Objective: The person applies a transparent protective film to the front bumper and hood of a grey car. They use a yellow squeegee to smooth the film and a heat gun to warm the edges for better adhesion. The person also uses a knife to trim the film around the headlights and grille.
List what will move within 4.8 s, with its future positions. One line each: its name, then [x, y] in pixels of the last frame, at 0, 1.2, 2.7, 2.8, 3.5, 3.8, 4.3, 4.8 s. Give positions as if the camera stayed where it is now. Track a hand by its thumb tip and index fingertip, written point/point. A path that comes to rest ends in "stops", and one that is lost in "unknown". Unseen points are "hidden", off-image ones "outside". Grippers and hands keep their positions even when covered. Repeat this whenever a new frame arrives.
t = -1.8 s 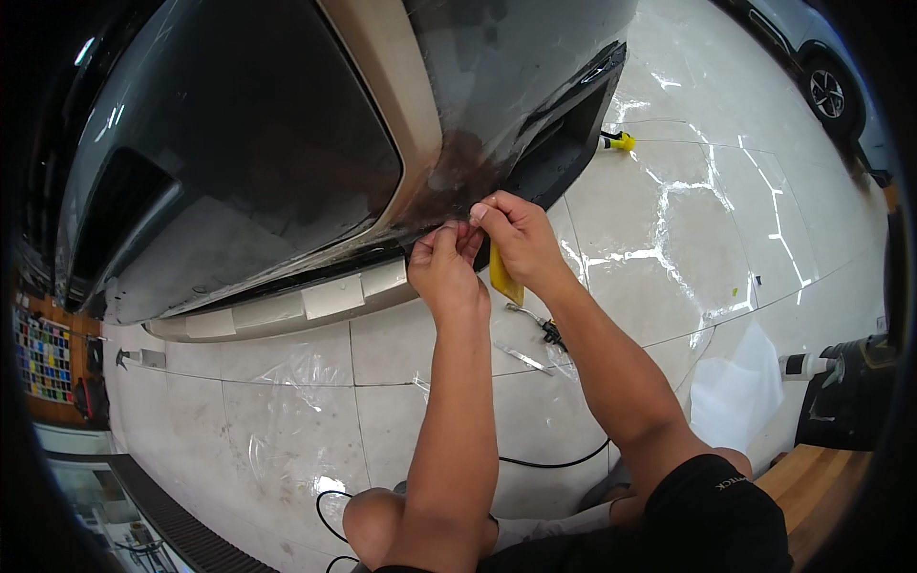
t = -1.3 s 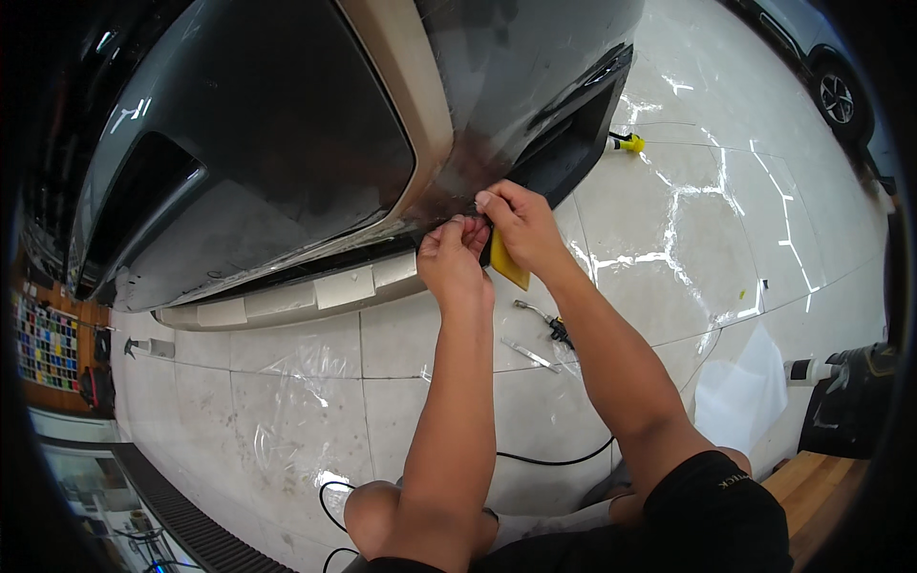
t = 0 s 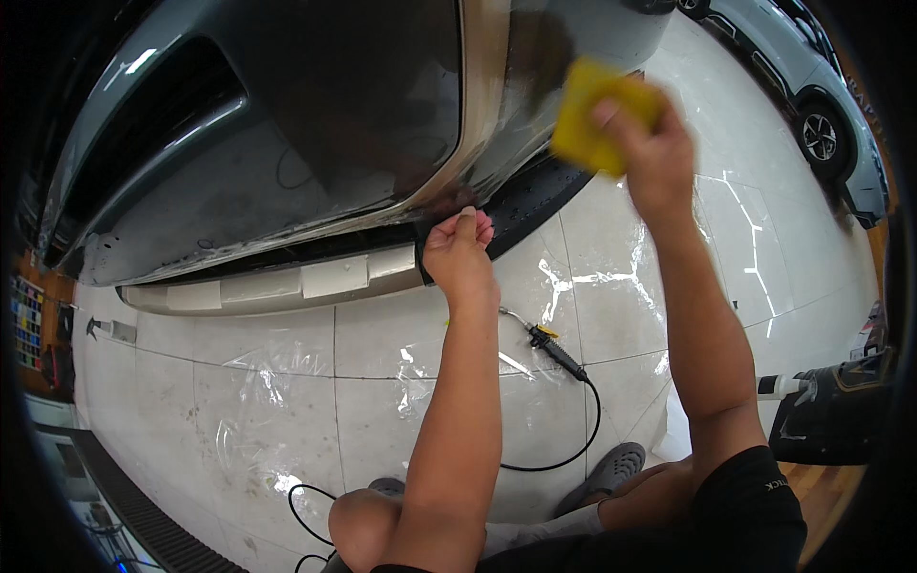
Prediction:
yellow squeegee: [602, 117] outside [530, 194] [561, 210] [474, 206] [503, 222] [312, 260] [229, 272]
transparent protective film: [458, 150] [476, 140] [294, 200] [296, 208] [308, 206] [320, 207] [242, 185] [242, 185]
left hand: [472, 208]/[471, 214] [472, 213]/[470, 220] [313, 234]/[315, 224] [326, 226]/[326, 222] [322, 240]/[325, 231] [369, 229]/[371, 227] [269, 307]/[284, 296] [268, 335]/[280, 322]
right hand: [599, 123]/[605, 98] outside [528, 196]/[538, 181] [554, 199]/[564, 185] [448, 217]/[485, 189] [492, 220]/[515, 198] [302, 268]/[319, 246] [239, 276]/[245, 252]

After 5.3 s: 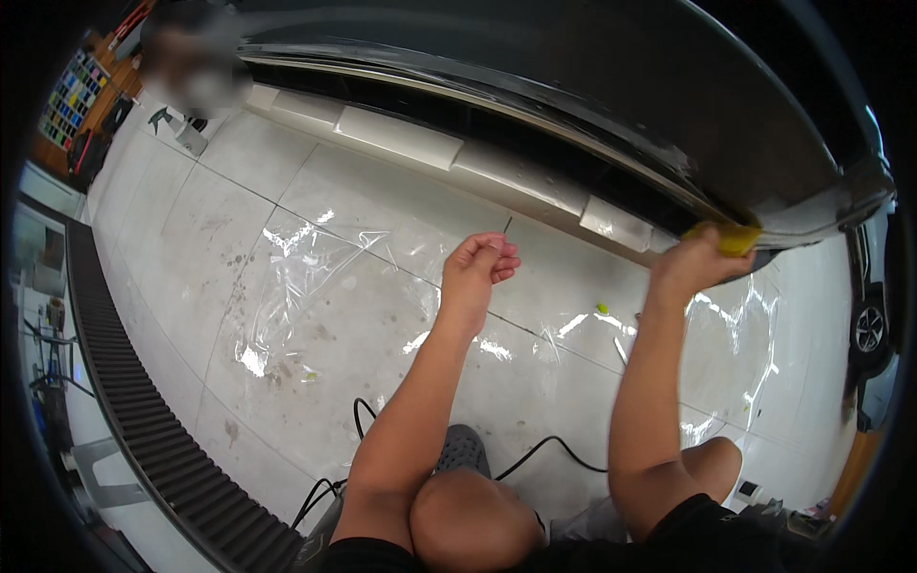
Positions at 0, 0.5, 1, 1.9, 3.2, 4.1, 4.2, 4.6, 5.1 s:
yellow squeegee: [728, 239] [519, 201] [586, 148] [486, 97] [422, 107] [357, 106] [347, 108] [304, 83] [291, 76]
left hand: [495, 240]/[501, 234] [562, 236]/[527, 181] [599, 163]/[555, 120] [475, 101]/[426, 75] [383, 76]/[385, 71] [334, 68]/[352, 67] [326, 68]/[340, 69] [281, 60]/[289, 59] [261, 58]/[272, 56]
right hand: [706, 221]/[739, 231] [566, 260]/[535, 202] unknown

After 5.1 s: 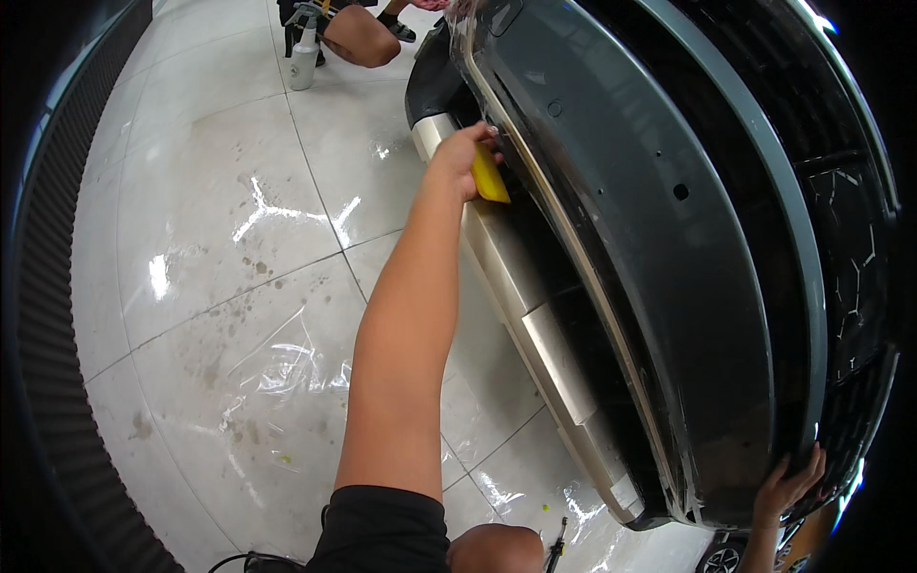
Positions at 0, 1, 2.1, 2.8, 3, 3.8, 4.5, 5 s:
yellow squeegee: [489, 175] [471, 178] [524, 210] [613, 394] [604, 361] [653, 470] [618, 447] [572, 289]
left hand: [484, 122]/[493, 132] [455, 145]/[442, 129] [530, 227]/[528, 200] [608, 402]/[608, 377] [609, 371]/[606, 346] [655, 475]/[655, 459] [600, 424]/[607, 415] [564, 246]/[560, 224]
right hand: [797, 458]/[820, 444] [794, 460]/[820, 445] [796, 457]/[823, 445] [798, 466]/[819, 448] [817, 501]/[832, 489] [791, 517]/[809, 504] [789, 511]/[810, 493] unknown

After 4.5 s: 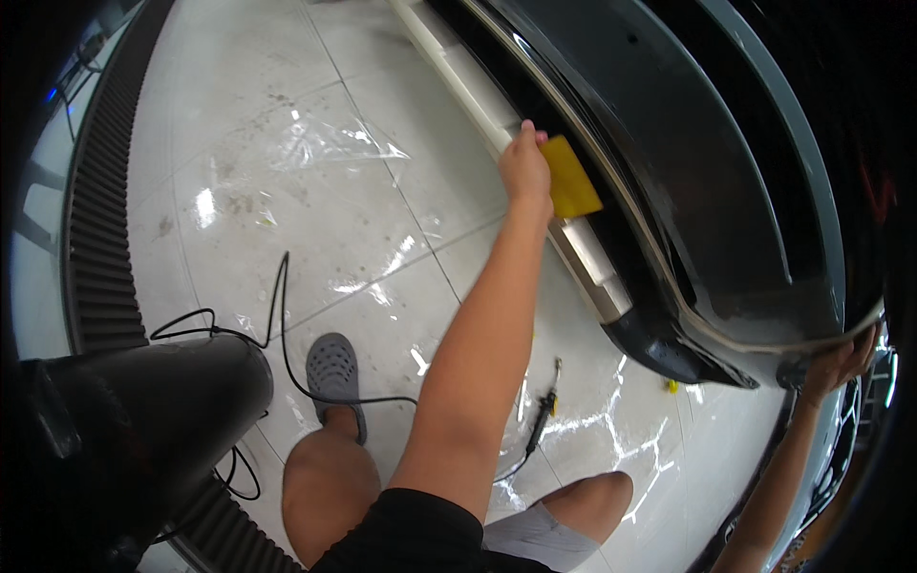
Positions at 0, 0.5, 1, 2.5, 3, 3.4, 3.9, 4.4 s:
yellow squeegee: [569, 178] [470, 23] [444, 8] [663, 387] [707, 431] [721, 377] [628, 424] [837, 419]
left hand: [529, 131]/[542, 131] [469, 4]/[474, 1] outside [655, 334]/[646, 330] [647, 303]/[641, 294] [589, 323]/[590, 312] [639, 327]/[641, 308] [804, 316]/[841, 284]

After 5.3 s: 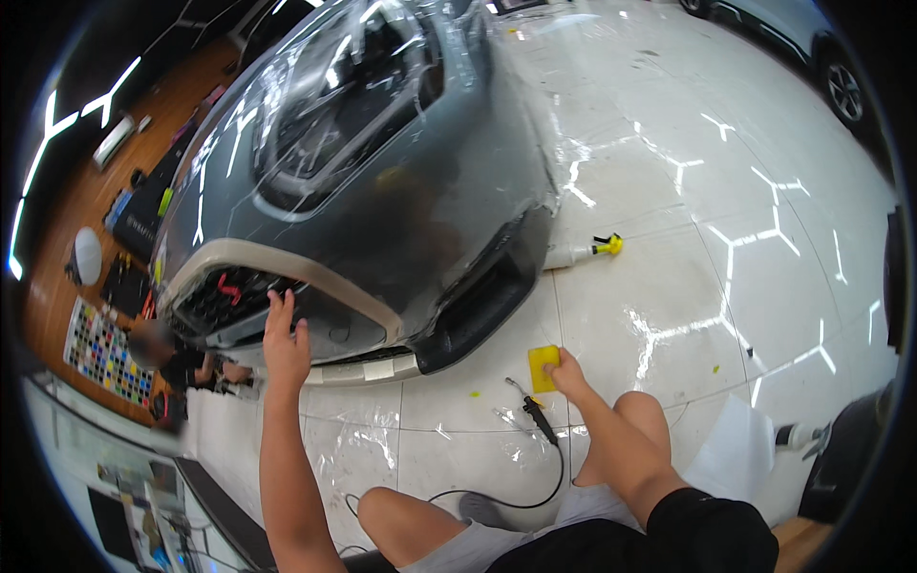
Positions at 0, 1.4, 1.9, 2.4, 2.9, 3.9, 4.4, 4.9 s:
yellow squeegee: [543, 368] [617, 400] [617, 400] [617, 400] [617, 400] [617, 400] [617, 400] [618, 413]
black heat gun with metal nozzle and hose: [536, 413] [535, 404] [627, 303] [601, 262] [582, 258] [576, 245] [627, 304] [632, 318]
transparent protective film: [394, 229] [394, 229] [394, 229] [394, 229] [467, 195] [475, 188] [485, 193] [486, 199]
left hand: [300, 325]/[289, 293] [301, 322]/[283, 294] [316, 315]/[292, 293] [536, 249]/[527, 246] [526, 233]/[526, 243] [540, 224]/[540, 225] stops
right hand: [548, 368]/[549, 357] [547, 428]/[552, 405] [625, 327]/[640, 310] [601, 289]/[600, 269] [585, 285]/[575, 267] [579, 270]/[572, 253] [631, 324]/[632, 308] [613, 406]/[605, 409]

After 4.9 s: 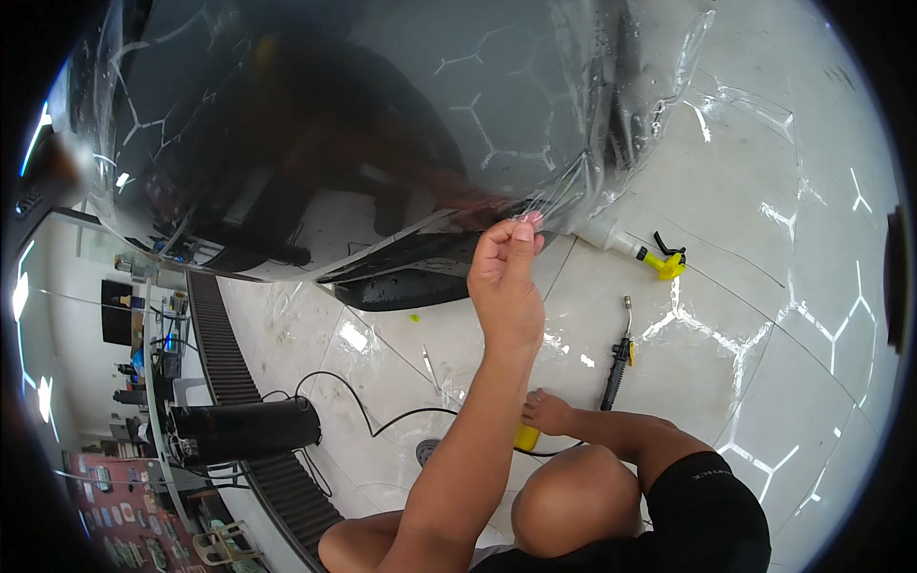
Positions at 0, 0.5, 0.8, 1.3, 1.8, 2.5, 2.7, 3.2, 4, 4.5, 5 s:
yellow squeegee: [527, 434] [521, 438] [546, 404] [632, 181] [531, 170] [490, 243] [441, 250] [412, 248] [327, 301] [315, 293] [294, 285]
transparent protective film: [444, 136] [459, 112] [457, 121] [455, 115] [479, 131] [448, 144] [435, 149] [421, 137] [421, 137] [416, 126] [392, 119]
left hand: [527, 224]/[530, 221] [551, 210]/[551, 206] [554, 220]/[557, 217] [567, 217]/[575, 218] [593, 226]/[585, 217] [577, 229]/[575, 213] [581, 243]/[574, 229] [538, 307]/[544, 293] [356, 293]/[371, 280] [354, 261]/[362, 261] [356, 263]/[361, 259]
right hand: [533, 420]/[527, 414] [522, 428]/[514, 423] [558, 400]/[552, 393] [657, 191]/[658, 143] [565, 189]/[520, 143] [560, 238]/[537, 218] [533, 245]/[503, 227] [496, 251]/[479, 238] [382, 287]/[369, 289] [351, 280]/[334, 284] [327, 281]/[321, 274]

